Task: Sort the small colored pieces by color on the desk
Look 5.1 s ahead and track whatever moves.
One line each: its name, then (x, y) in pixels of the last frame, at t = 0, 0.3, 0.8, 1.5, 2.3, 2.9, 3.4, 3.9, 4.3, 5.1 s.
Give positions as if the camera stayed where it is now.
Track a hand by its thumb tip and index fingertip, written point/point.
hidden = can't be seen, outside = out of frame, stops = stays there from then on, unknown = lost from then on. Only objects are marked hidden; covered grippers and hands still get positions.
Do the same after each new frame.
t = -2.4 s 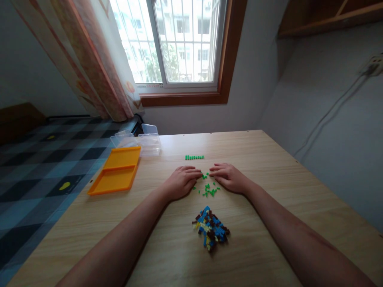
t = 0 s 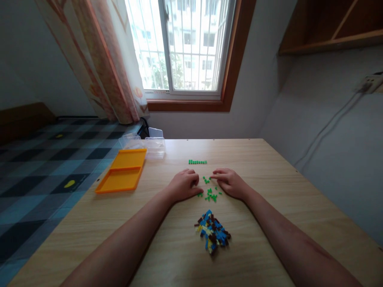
small green brick: (210, 178) (211, 178) (210, 162) (207, 162) stops
small green brick: (203, 177) (203, 177) (203, 177) (203, 177) (203, 177) (203, 177) (205, 176) (210, 164) stops
left hand: (201, 192)/(195, 187) (198, 183)/(197, 182) stops
right hand: (219, 180)/(209, 179) (217, 181)/(211, 179) (211, 163)/(209, 164) (210, 162)/(206, 163) (210, 162)/(206, 162) (208, 168)/(205, 169) (208, 176)/(206, 177) (214, 163)/(210, 164) (215, 162)/(209, 163) (211, 162)/(210, 164)

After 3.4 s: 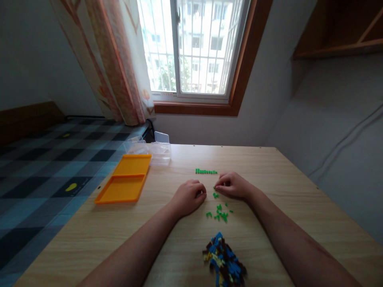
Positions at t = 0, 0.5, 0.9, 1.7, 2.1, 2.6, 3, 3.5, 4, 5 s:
small green brick: (214, 188) (219, 174) stops
small green brick: (215, 195) (215, 195) (215, 195) (215, 195) (215, 195) (215, 192) (223, 172) stops
left hand: (204, 195)/(205, 197) (204, 195)/(205, 197) (204, 194)/(205, 197) (204, 195)/(205, 197) (205, 196)/(208, 196) (206, 197)/(214, 197) (203, 194)/(210, 194) stops
right hand: (218, 188)/(215, 190) (224, 173)/(219, 174) (225, 172)/(218, 173) (220, 172)/(218, 174) (218, 177)/(216, 177) (215, 190)/(217, 190) (225, 172)/(226, 173) (224, 169)/(224, 171) (224, 173)/(221, 175) (224, 172)/(221, 172)

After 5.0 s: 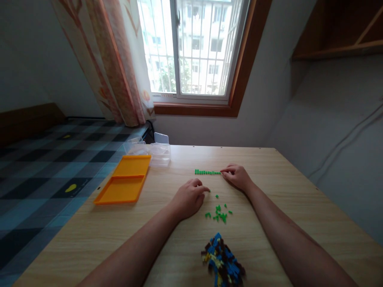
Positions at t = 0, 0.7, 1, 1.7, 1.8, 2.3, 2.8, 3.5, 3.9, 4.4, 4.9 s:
small green brick: (209, 192) (210, 190) (216, 188) (222, 174) stops
small green brick: (217, 196) (217, 196) (217, 196) (217, 196) (217, 196) (217, 196) (217, 196) (218, 193) (225, 173) stops
right hand: (223, 173)/(220, 173) (213, 190)/(210, 189) (217, 188)/(216, 189) (223, 173)/(222, 173) (223, 173)/(222, 173) (223, 173)/(222, 173) (224, 174)/(222, 173) (218, 191)/(216, 191) (227, 172)/(225, 173) (228, 170)/(225, 171) (227, 173)/(224, 173)

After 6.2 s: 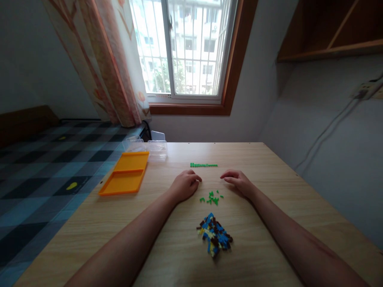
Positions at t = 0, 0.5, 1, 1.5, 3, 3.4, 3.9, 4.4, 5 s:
thin green piece: hidden hidden hidden hidden hidden hidden (218, 207) (213, 185) (209, 183)
right hand: (225, 179)/(221, 179) (222, 190)/(220, 190) (220, 198)/(218, 200) (220, 185)/(218, 188) (227, 195)/(217, 198) (225, 203)/(215, 206) (228, 208)/(220, 215) (221, 187)/(213, 185) (224, 198)/(221, 197)

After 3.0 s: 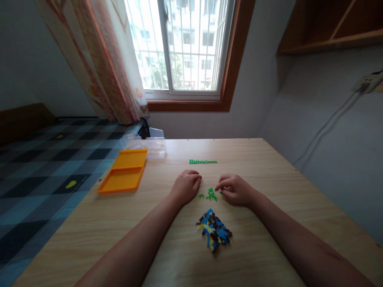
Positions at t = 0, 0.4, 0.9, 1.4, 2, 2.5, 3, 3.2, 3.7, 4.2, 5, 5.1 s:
thin green piece: hidden hidden (217, 203) (212, 181) (208, 179) stops
tiny green piece: hidden hidden hidden hidden (220, 190) (215, 178) (213, 181) stops
left hand: (200, 179)/(203, 180) (198, 179)/(203, 178) (198, 179)/(203, 178) (198, 180)/(203, 176) (194, 180)/(199, 182) (195, 179)/(201, 180) (200, 182)/(207, 183) (200, 184)/(209, 183) (200, 186)/(206, 187) (201, 192)/(212, 194) (200, 189)/(210, 188) (201, 189)/(212, 189)
right hand: (226, 191)/(216, 193) (224, 198)/(214, 201) (227, 203)/(219, 210) (220, 183)/(212, 181) (223, 193)/(221, 192) (218, 179)/(215, 180) (223, 183)/(215, 185) (220, 185)/(211, 185) (223, 183)/(213, 183) (227, 189)/(218, 192) (225, 185)/(214, 186) (225, 184)/(214, 186)

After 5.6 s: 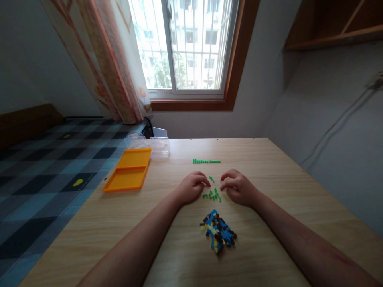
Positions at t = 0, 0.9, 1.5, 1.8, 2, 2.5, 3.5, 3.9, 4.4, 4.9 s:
thin green piece: (212, 179) (212, 179) (212, 179) (212, 179) (212, 179) (212, 179) (212, 179) (212, 179) (212, 177) (220, 171)
tiny green piece: (214, 181) (214, 181) (215, 181) (219, 179) (221, 173) (224, 162) (222, 161) stops
left hand: (203, 184)/(211, 188) (206, 192)/(212, 187) (195, 176)/(200, 174) (195, 176)/(199, 174) (195, 176)/(199, 173) (195, 176)/(200, 173) (197, 174)/(200, 173) (196, 174)/(200, 173) (201, 181)/(211, 175) (203, 181)/(211, 177)
right hand: (230, 187)/(222, 193) (229, 185)/(217, 185) (227, 183)/(215, 181) (230, 181)/(219, 179) (230, 177)/(222, 173) (228, 164)/(224, 163) (224, 162)/(221, 161) (225, 161)/(221, 160) (216, 178)/(213, 178) (222, 172)/(220, 174)

